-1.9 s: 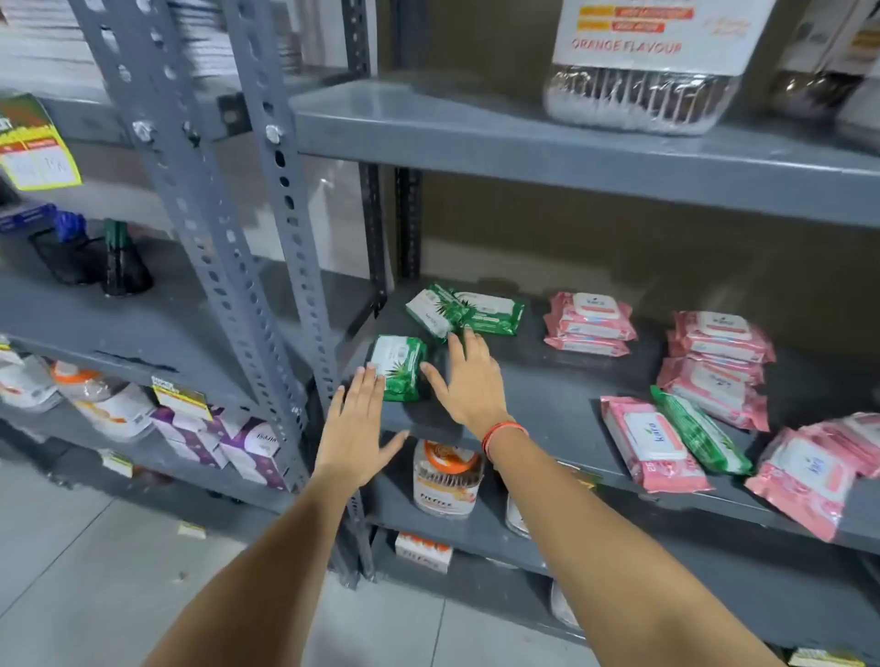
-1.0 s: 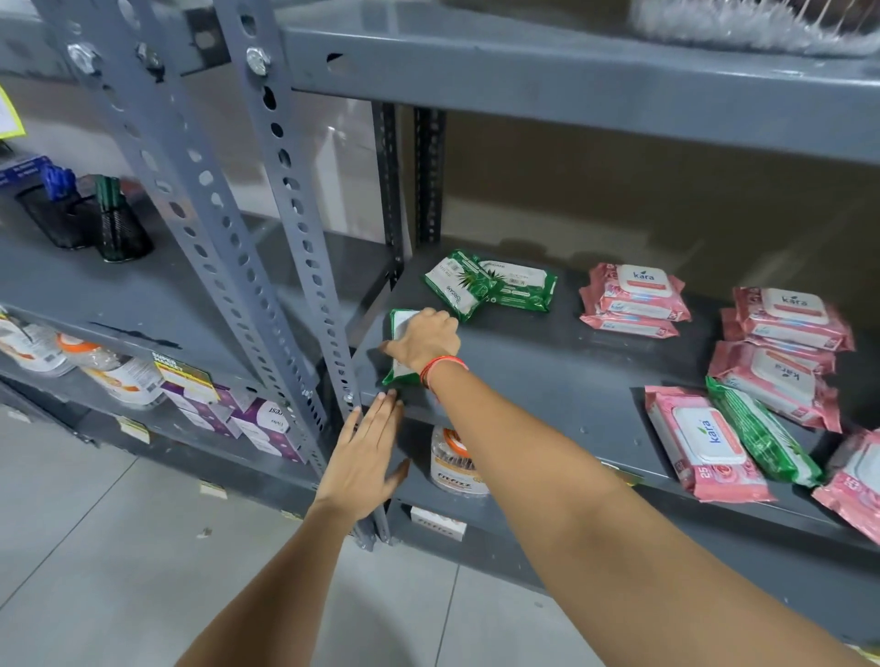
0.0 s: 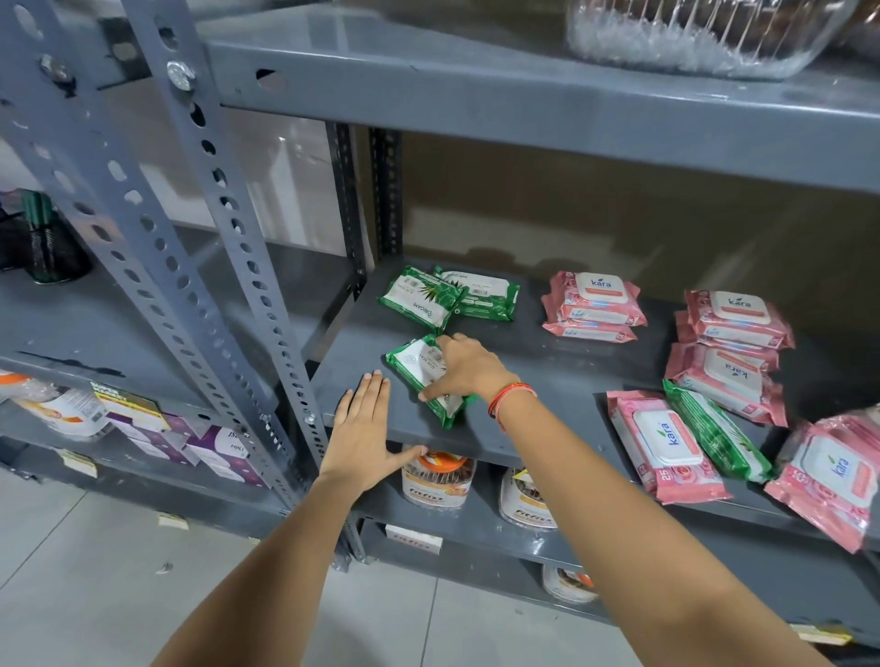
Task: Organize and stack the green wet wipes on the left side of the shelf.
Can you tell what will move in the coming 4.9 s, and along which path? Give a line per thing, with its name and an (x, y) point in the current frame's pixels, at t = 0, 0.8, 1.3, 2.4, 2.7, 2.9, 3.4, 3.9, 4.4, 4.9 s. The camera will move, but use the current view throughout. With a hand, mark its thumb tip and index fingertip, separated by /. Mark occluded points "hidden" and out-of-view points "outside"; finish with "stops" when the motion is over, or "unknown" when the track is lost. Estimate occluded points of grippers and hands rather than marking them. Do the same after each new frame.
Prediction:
green wet wipes pack: (426, 377) (448, 389) (436, 371) (440, 388) stops
green wet wipes pack: (716, 432) (716, 432) (716, 432) (716, 432) (703, 424) (702, 424) (573, 364) (453, 356) (453, 358) (446, 360)
right hand: (418, 398)/(438, 347) (477, 420)/(429, 364) (424, 389)/(447, 353) (640, 387)/(682, 377) (679, 414)/(711, 419) (685, 417)/(710, 423) (557, 385)/(595, 346) (433, 382)/(468, 353) (441, 363)/(459, 347) (474, 390)/(441, 345)

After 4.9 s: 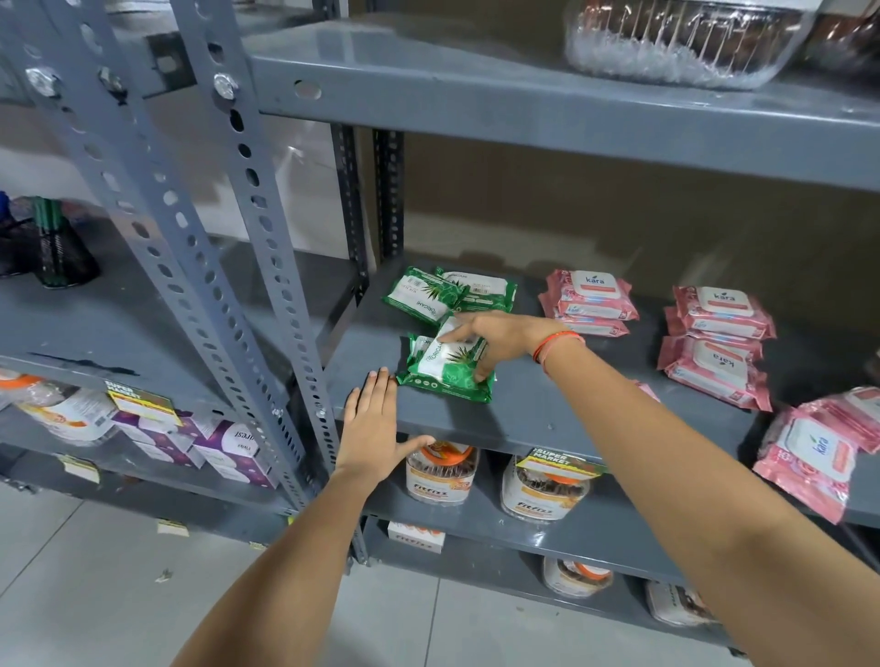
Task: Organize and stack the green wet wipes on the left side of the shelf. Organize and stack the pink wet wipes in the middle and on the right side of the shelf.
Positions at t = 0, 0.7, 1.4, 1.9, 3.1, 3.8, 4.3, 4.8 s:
pink wet wipes pack: (646, 393) (646, 393) (646, 393) (661, 434) (649, 409) (634, 408) (637, 403) (646, 415)
left hand: (435, 433)/(388, 378) (432, 434)/(385, 385) (501, 453)/(478, 400) (549, 456)/(528, 411) (559, 466)/(524, 419) (562, 468)/(525, 414) (558, 468)/(521, 419) (570, 466)/(529, 417)
right hand: (480, 380)/(446, 340) (433, 361)/(451, 325) (532, 357)/(551, 324) (607, 429)/(646, 410) (590, 424)/(593, 377) (602, 432)/(598, 365) (571, 414)/(604, 364) (641, 387)/(673, 355)

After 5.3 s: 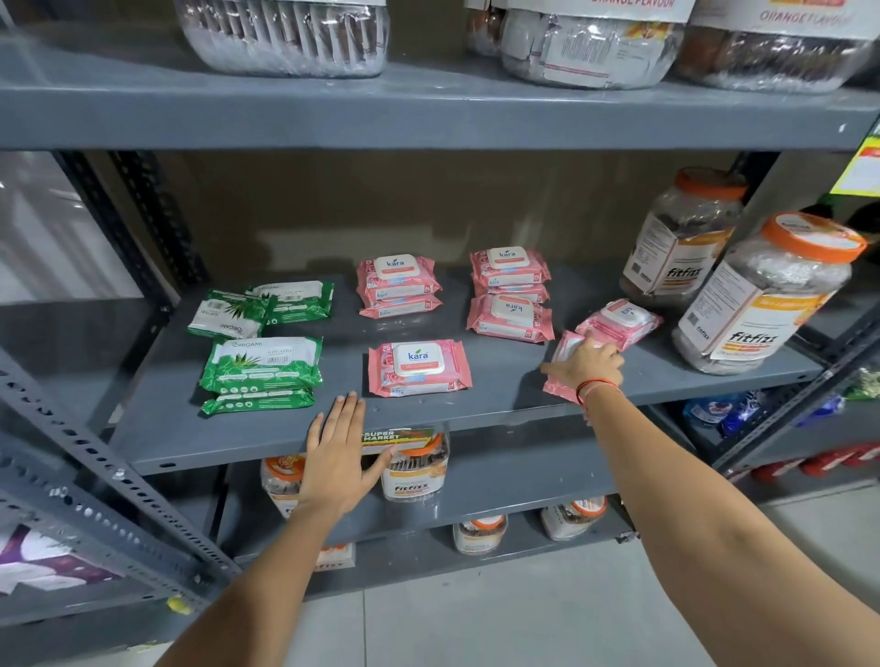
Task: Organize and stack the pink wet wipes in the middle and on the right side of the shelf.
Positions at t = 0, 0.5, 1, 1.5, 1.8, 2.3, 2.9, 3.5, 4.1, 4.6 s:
pink wet wipes pack: (569, 366) (519, 365) (430, 345) (439, 351) (438, 351) (406, 350) (412, 348) stops
left hand: (392, 440)/(357, 409) (391, 439)/(356, 407) (391, 439)/(357, 406) (391, 441)/(358, 405) (391, 441)/(358, 402) (389, 437)/(358, 406) (392, 441)/(358, 404) (392, 437)/(357, 389) (498, 427)/(489, 397) (490, 428)/(486, 398)
right hand: (538, 367)/(592, 343) (497, 354)/(545, 359) (398, 355)/(451, 314) (467, 326)/(464, 325) (437, 367)/(427, 325) (385, 352)/(425, 331) (407, 361)/(408, 324) (410, 361)/(409, 322) (508, 344)/(519, 317) (489, 335)/(510, 300)

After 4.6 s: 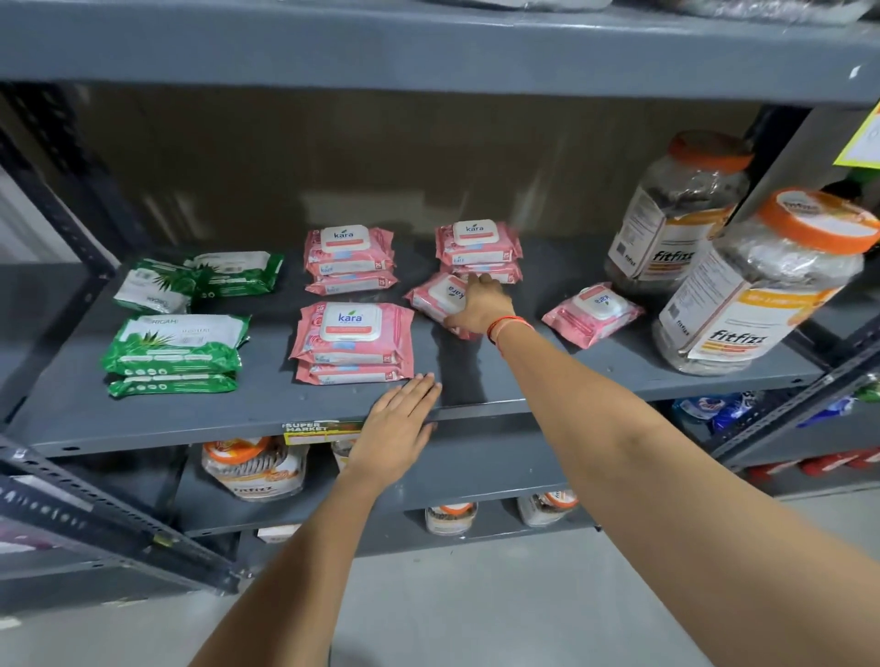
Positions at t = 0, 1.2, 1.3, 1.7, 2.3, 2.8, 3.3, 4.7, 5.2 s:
pink wet wipes pack: (448, 301) (495, 354) (491, 355) (495, 353) (496, 346) (505, 355) stops
pink wet wipes pack: (593, 314) (593, 314) (593, 314) (593, 314) (593, 314) (584, 315) (580, 315) (497, 317) (493, 326)
left hand: (430, 423)/(432, 389) (436, 437)/(432, 383) (436, 439)/(432, 385) (439, 439)/(433, 383) (453, 448)/(440, 382) (458, 446)/(445, 379) stops
right hand: (442, 320)/(471, 281) (485, 346)/(507, 327) (488, 340)/(516, 328) (500, 374)/(499, 327) (491, 364)/(506, 318) (564, 296)/(620, 292) (555, 308)/(601, 284) (486, 329)/(513, 301) (512, 351)/(474, 304)

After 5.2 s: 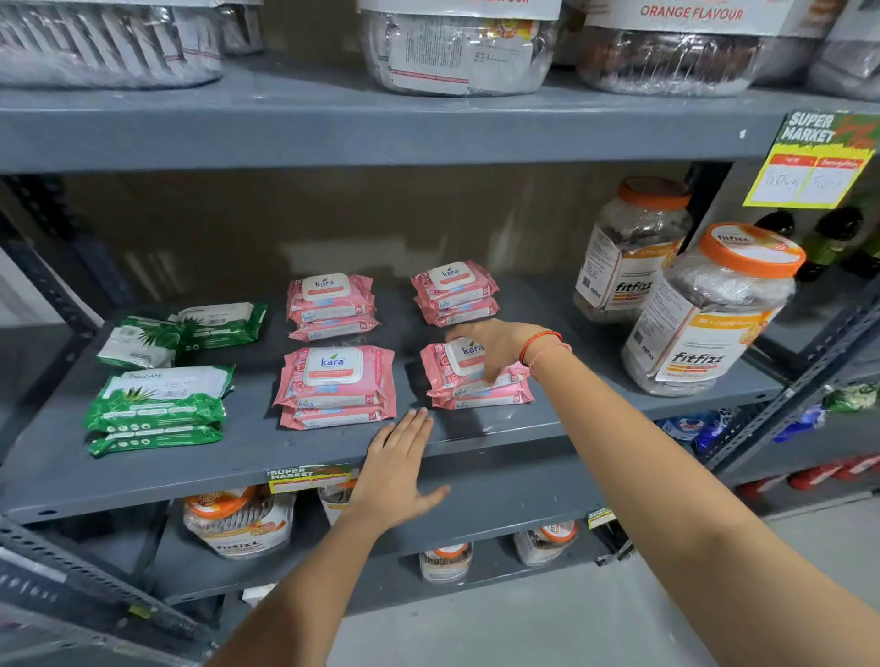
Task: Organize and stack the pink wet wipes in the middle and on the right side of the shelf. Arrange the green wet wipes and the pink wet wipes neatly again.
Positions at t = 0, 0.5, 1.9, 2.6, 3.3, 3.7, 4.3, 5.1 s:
green wet wipes pack: (161, 399) (161, 399) (161, 399) (161, 399) (154, 402) (142, 402) (120, 395) (120, 395)
green wet wipes pack: (143, 342) (143, 342) (143, 342) (143, 342) (143, 342) (143, 342) (131, 344) (155, 308)
pink wet wipes pack: (335, 375) (335, 375) (335, 376) (328, 374) (276, 366) stops
pink wet wipes pack: (470, 362) (472, 357) (497, 353) stops
left hand: (447, 486)/(426, 423) (456, 396)/(411, 356) (338, 409)/(298, 361) (300, 416)/(277, 369) (150, 440)/(102, 397) (139, 439)/(84, 390) (141, 476)/(89, 444) (140, 475)/(93, 442)
right hand: (490, 384)/(452, 341) (494, 403)/(507, 328) (368, 419)/(377, 342) (361, 411)/(371, 346) (170, 441)/(187, 371) (171, 443)/(183, 373) (135, 346)/(161, 313) (148, 330)/(190, 306)

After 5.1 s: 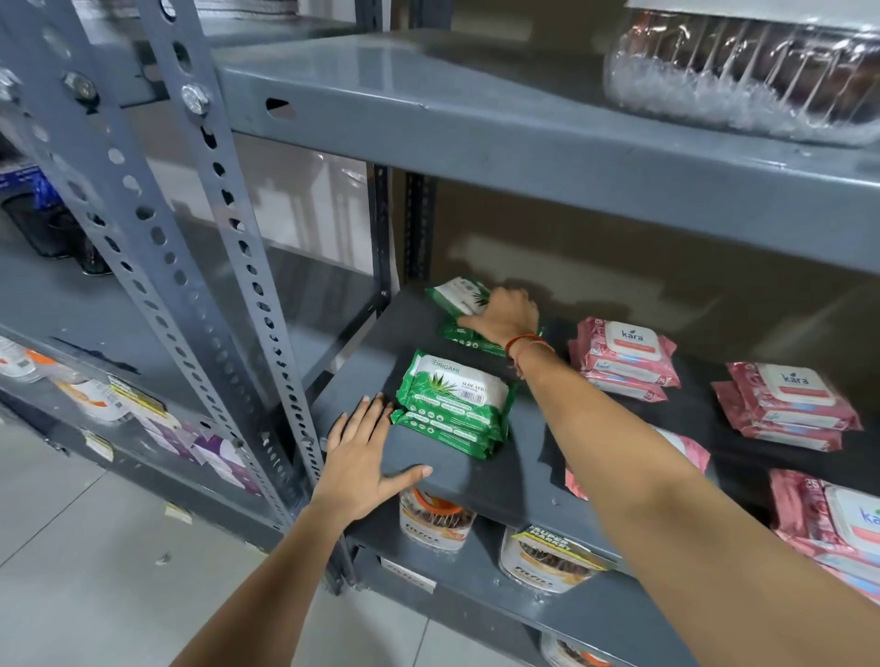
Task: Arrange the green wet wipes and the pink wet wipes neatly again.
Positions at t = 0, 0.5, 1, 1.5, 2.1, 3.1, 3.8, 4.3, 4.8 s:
green wet wipes pack: (463, 300) (484, 316) (483, 323) (483, 319) (487, 314) (498, 314) stops
left hand: (428, 467)/(386, 405) (429, 467)/(386, 403) (429, 467)/(386, 402) (428, 465)/(386, 405) (428, 468)/(386, 402) (428, 468)/(381, 403) (424, 476)/(378, 409) (550, 571)/(524, 488) (556, 570)/(520, 491)
right hand: (457, 321)/(491, 308) (497, 336)/(480, 298) (465, 308)/(492, 292) (472, 346)/(494, 309) (460, 349)/(482, 292) (423, 407)/(452, 342) (422, 437)/(445, 369) (579, 481)/(615, 426) (582, 498)/(608, 445)

